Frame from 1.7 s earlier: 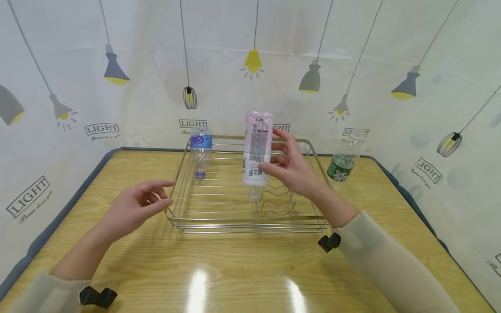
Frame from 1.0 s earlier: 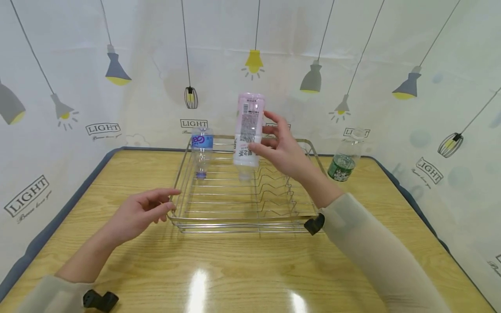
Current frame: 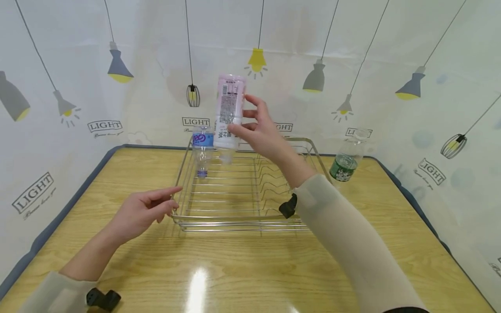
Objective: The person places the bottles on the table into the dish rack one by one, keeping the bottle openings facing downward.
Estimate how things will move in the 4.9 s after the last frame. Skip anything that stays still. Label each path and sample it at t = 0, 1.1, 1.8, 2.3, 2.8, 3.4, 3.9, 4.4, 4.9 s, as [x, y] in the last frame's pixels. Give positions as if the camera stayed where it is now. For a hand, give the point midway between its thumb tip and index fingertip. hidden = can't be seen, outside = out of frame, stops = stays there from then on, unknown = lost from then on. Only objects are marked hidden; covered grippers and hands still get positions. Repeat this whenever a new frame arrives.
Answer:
plastic bottle with pink and white label: [229, 116] [229, 119] [228, 137] [228, 141] stops
right hand: [237, 112] [237, 116] [235, 132] [235, 136] stops

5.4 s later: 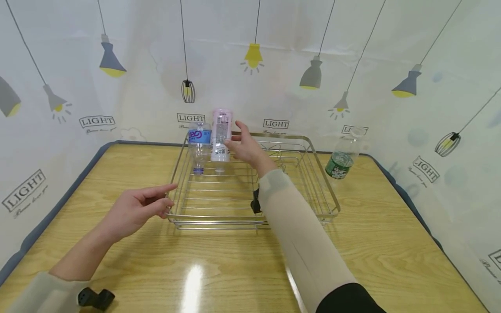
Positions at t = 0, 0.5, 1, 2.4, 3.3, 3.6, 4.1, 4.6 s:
clear plastic bottle with green label: [344, 155] [344, 155] [344, 155] [344, 155] [344, 155] [347, 152] [350, 141] [324, 139]
left hand: [178, 192] [178, 191] [175, 189] [187, 188] [238, 188] [245, 186] [246, 184] [242, 175]
right hand: [232, 131] [238, 118] [255, 100] [356, 139] [340, 154] [341, 153] [344, 138] [321, 140]

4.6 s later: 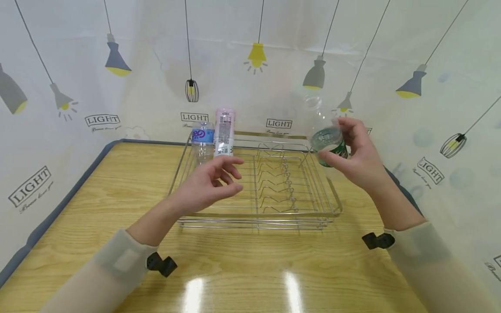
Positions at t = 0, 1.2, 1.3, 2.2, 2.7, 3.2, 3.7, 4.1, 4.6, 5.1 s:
clear plastic bottle with green label: [326, 139] [259, 173] [257, 173] [248, 167] [250, 170] [248, 168] [246, 167] [245, 163] [238, 143] [244, 146]
left hand: [244, 175] [245, 168] [243, 168] [231, 164] [219, 156] [230, 164] [237, 169] [233, 165] [230, 153] [240, 154]
right hand: [324, 140] [258, 174] [259, 174] [274, 169] [278, 170] [276, 166] [273, 165] [275, 156] [273, 149] [259, 143]

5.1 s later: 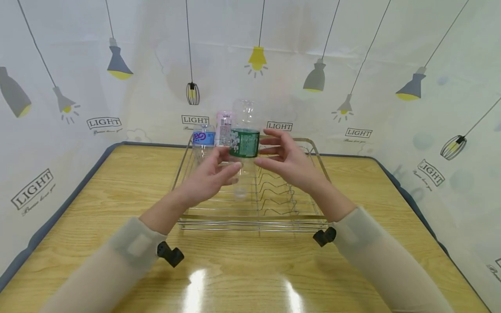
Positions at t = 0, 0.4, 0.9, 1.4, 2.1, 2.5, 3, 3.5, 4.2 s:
clear plastic bottle with green label: [244, 148] [249, 151] [249, 152] [254, 143] [258, 119] [254, 110] [243, 104] [243, 112] [248, 127]
left hand: [241, 156] [243, 157] [244, 159] [228, 161] [184, 176] [181, 190] stops
right hand: [260, 145] [256, 144] [254, 143] [259, 134] [264, 110] [260, 102] [250, 96] [249, 106] [253, 118]

